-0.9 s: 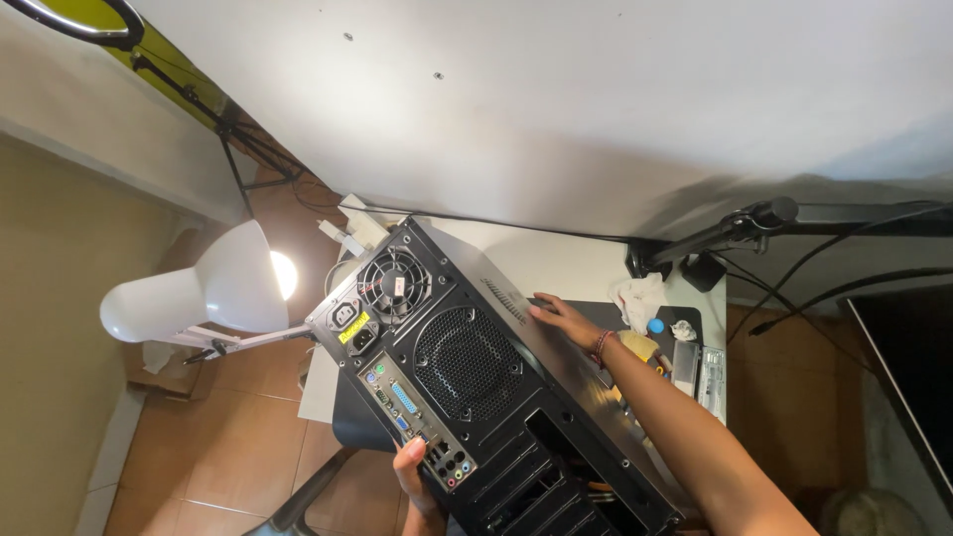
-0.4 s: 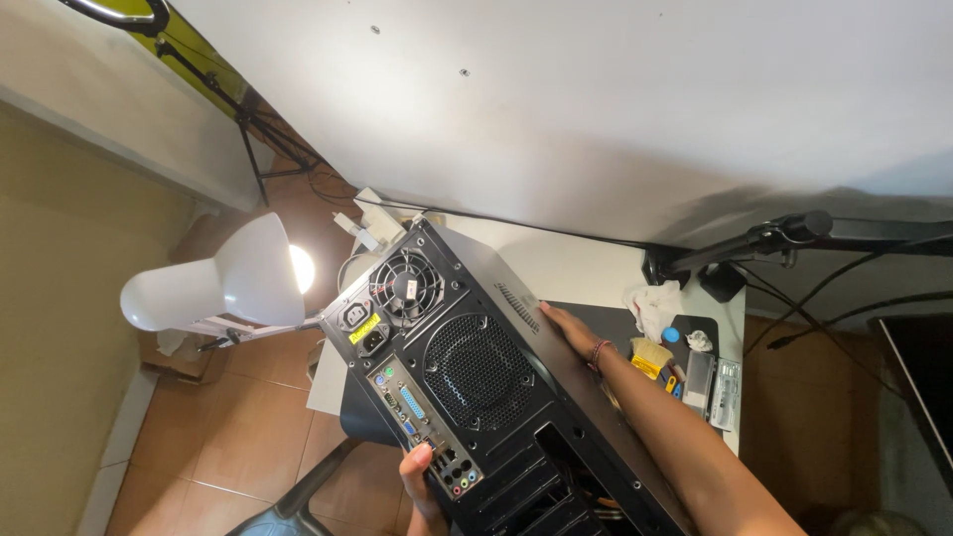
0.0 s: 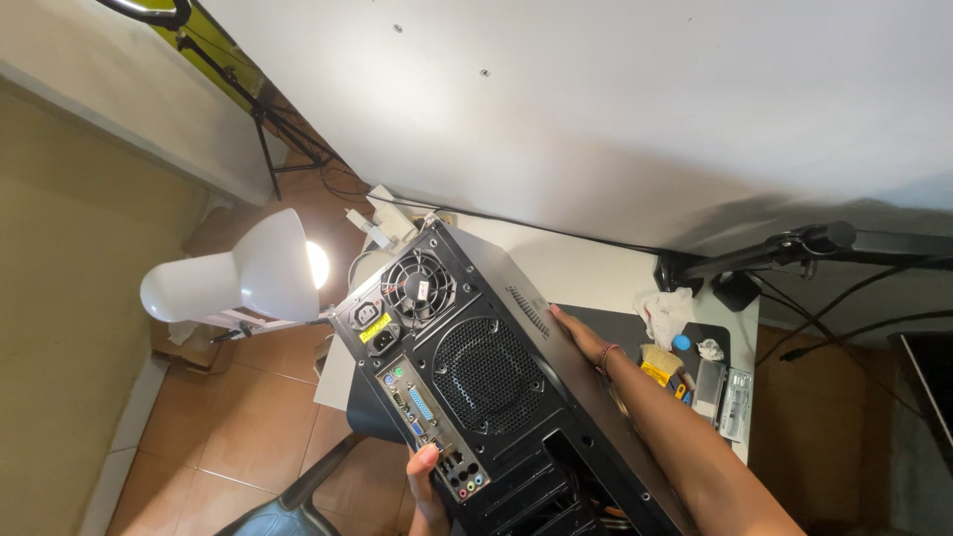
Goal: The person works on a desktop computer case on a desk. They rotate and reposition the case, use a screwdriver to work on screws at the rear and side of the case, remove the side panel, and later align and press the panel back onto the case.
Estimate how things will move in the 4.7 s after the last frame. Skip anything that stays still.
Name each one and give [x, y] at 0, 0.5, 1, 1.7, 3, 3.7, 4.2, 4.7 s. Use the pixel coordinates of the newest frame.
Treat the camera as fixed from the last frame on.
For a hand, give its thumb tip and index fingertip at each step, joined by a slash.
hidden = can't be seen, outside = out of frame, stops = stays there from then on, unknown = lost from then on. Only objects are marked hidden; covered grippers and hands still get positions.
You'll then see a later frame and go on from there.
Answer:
black desktop computer case with red trim: [506, 393] [508, 381] [509, 365] [520, 378] [500, 396] [513, 386] [511, 380] [505, 380]
left hand: [429, 449]/[447, 426] [464, 417]/[405, 381] [482, 422]/[407, 370] [440, 422]/[407, 341] [396, 316]/[419, 316] [410, 315]/[424, 314] [408, 312]/[430, 312] [406, 315]/[417, 306]
right hand: [554, 307]/[546, 319] [558, 306]/[551, 324] [567, 313]/[563, 323] [616, 346]/[594, 345] [615, 387]/[649, 404] [597, 375]/[652, 387] [586, 369]/[654, 384] [582, 372]/[650, 384]

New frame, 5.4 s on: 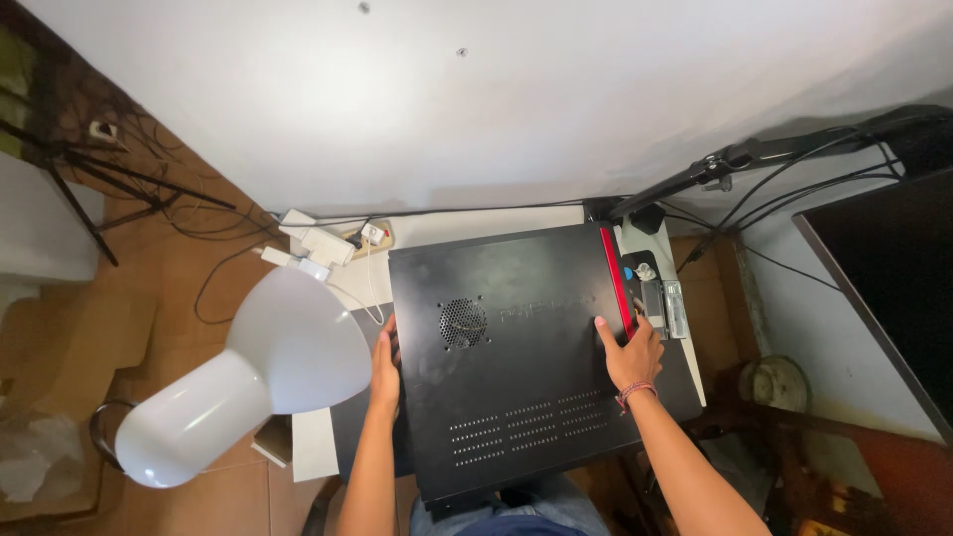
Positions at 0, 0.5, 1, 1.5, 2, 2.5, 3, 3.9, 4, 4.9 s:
black desktop computer case with red trim: [514, 357] [533, 371] [546, 355] [554, 339] [571, 323] [574, 326] [568, 354] [533, 373] stops
left hand: [381, 332]/[395, 315] [418, 351]/[386, 322] [430, 354]/[384, 317] [442, 355]/[411, 330] [453, 343]/[425, 316] [459, 338]/[427, 312] [430, 355]/[403, 344] [416, 349]/[394, 339] [415, 350]/[395, 339] [411, 357]/[394, 344]
right hand: [597, 324]/[642, 317] [610, 318]/[619, 311] [615, 328]/[632, 299] [614, 331]/[625, 296] [626, 314]/[638, 278] [627, 314]/[643, 278] [583, 346]/[608, 288] [421, 400]/[440, 326] [411, 403]/[433, 325] [398, 408]/[428, 319]

